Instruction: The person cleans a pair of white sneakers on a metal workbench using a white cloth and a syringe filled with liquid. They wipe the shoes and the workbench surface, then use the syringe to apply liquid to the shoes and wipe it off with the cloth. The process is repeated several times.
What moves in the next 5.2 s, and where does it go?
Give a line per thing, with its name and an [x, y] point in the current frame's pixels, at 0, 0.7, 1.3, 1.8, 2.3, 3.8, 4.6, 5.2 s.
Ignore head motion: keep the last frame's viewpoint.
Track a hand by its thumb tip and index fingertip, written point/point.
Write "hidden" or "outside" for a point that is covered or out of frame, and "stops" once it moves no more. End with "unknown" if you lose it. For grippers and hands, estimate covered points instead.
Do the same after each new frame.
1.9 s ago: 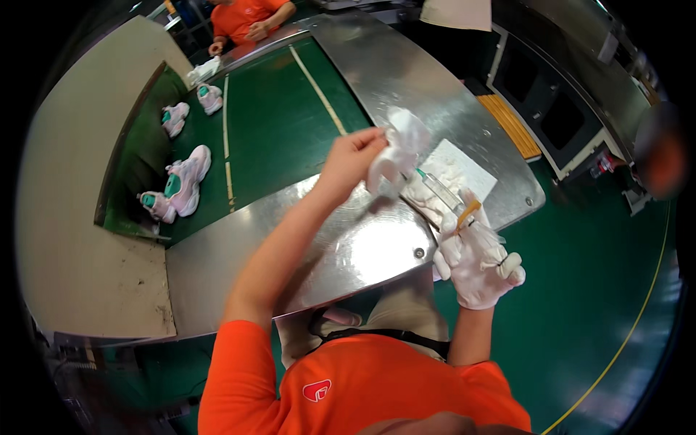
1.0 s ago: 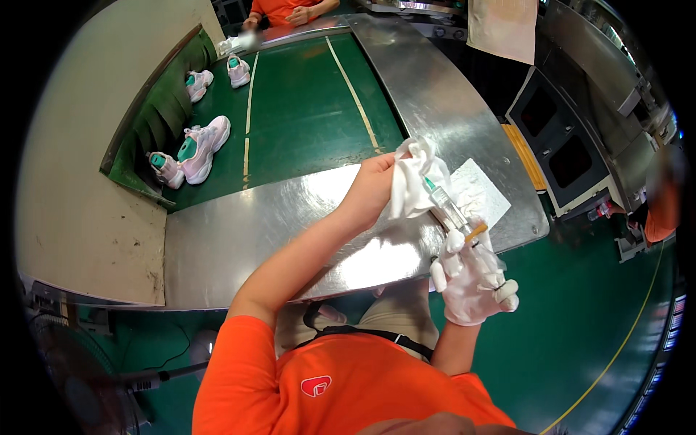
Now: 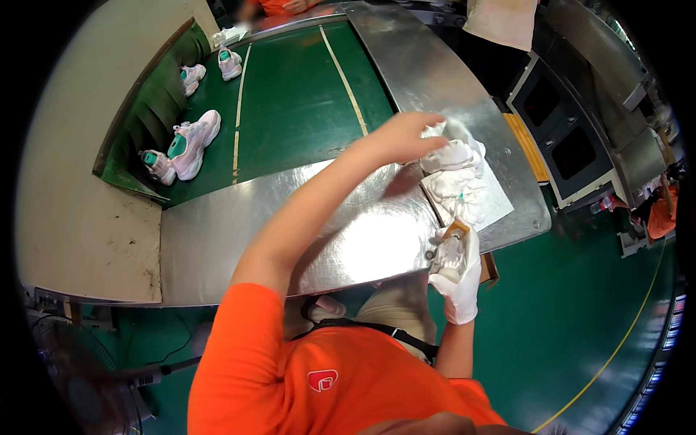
syringe with yellow flange and padded plunger: [456, 232] [462, 240] [469, 237] [467, 234] [466, 239] [478, 219] [454, 190] [452, 192]
left hand: [446, 143]/[440, 119] [389, 180]/[375, 164] [396, 183]/[378, 162] [395, 174]/[386, 156] [328, 127]/[325, 113] [412, 254]/[428, 216] [379, 242]/[391, 231] [379, 243]/[390, 232]
right hand: [428, 276]/[456, 220] [451, 292]/[462, 227] [474, 291]/[467, 225] [463, 286]/[465, 225] [455, 288]/[467, 225] [450, 260]/[484, 204] [419, 201]/[458, 178] [417, 202]/[456, 177]

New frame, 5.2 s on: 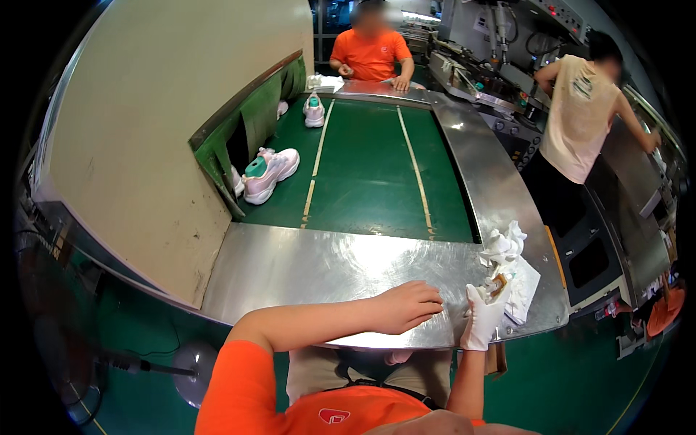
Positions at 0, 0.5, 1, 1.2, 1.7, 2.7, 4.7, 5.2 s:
syringe with yellow flange and padded plunger: [496, 285] [498, 281] [505, 278] [508, 277] [514, 275] [497, 283] [502, 290] [505, 293]
left hand: [427, 318]/[439, 310] [430, 317]/[441, 310] [186, 338]/[189, 330] [129, 370]/[130, 371] [103, 363]/[110, 359] [268, 388]/[266, 376] [189, 414]/[100, 392] [430, 347]/[433, 349]
right hand: [467, 289]/[500, 273] [470, 286]/[506, 272] [475, 269]/[497, 255] [473, 265]/[491, 251] [498, 274]/[515, 264] [458, 296]/[496, 275] [471, 303]/[508, 284] [475, 307]/[507, 288]

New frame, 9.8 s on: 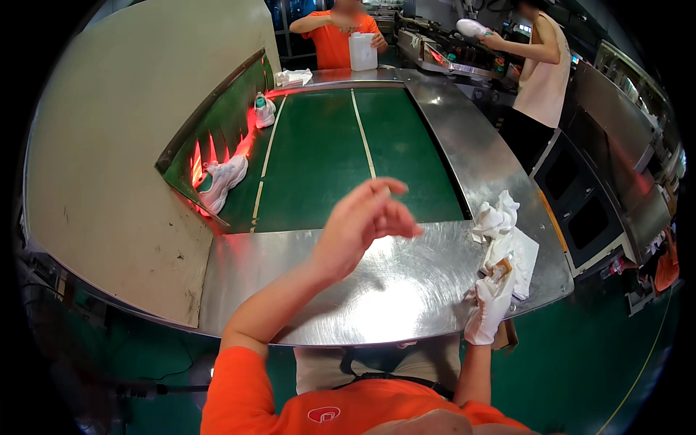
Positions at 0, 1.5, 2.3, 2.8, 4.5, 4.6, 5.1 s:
syringe with yellow flange and padded plunger: [501, 266] [538, 286] [545, 236] [532, 224] [534, 223] [534, 228] [534, 234]
left hand: [382, 193]/[403, 189] [410, 275]/[452, 223] [534, 250]/[536, 243] [527, 240]/[526, 238] [533, 239]/[531, 237] [532, 243]/[530, 241] [530, 251]/[528, 245]
right hand: [473, 286]/[503, 261] [529, 306]/[542, 272] [584, 237]/[556, 234] [530, 253]/[528, 246] stops

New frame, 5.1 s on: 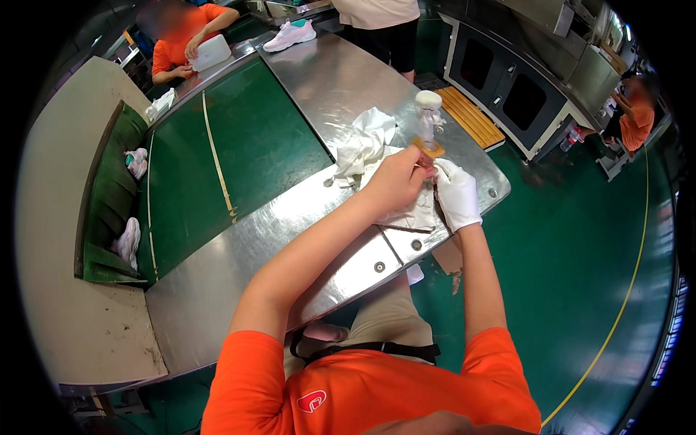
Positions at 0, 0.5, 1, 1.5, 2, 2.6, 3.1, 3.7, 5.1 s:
syringe with yellow flange and padded plunger: [428, 147] [437, 150] [421, 138] [440, 147] [442, 155] [440, 154] [405, 136] [286, 273] [359, 184]
left hand: [427, 170]/[424, 164] [437, 173]/[431, 165] [431, 164]/[423, 160] [441, 170]/[432, 163] [440, 178]/[433, 170] [441, 177]/[433, 168] [416, 162]/[406, 146] [338, 284]/[348, 263] [372, 201]/[369, 191]
right hand: [436, 169]/[433, 162] [439, 168]/[435, 166] [437, 169]/[432, 164] [439, 170]/[434, 163] [439, 170]/[434, 160] [440, 169]/[434, 160] [444, 170]/[441, 157] [319, 234]/[312, 222] [397, 196]/[404, 179]

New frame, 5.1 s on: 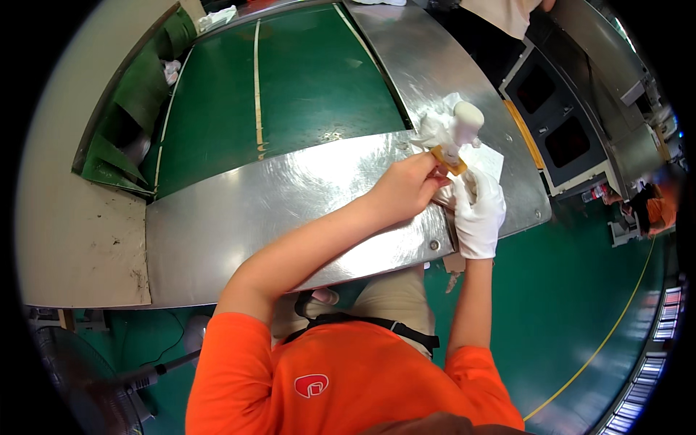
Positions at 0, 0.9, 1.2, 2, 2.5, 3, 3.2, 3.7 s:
left hand: [441, 181]/[440, 169] [443, 193]/[439, 170] [441, 193]/[436, 163] [392, 254]/[402, 240] [391, 276]/[401, 267] [388, 273]/[394, 265] [386, 274]/[391, 267] [386, 277]/[397, 270]
right hand: [458, 184]/[470, 171] [466, 251]/[481, 232] [463, 251]/[479, 232] [430, 351]/[432, 350] [431, 371]/[425, 371] [426, 360]/[423, 368] [432, 357]/[428, 359] [470, 417]/[460, 408]

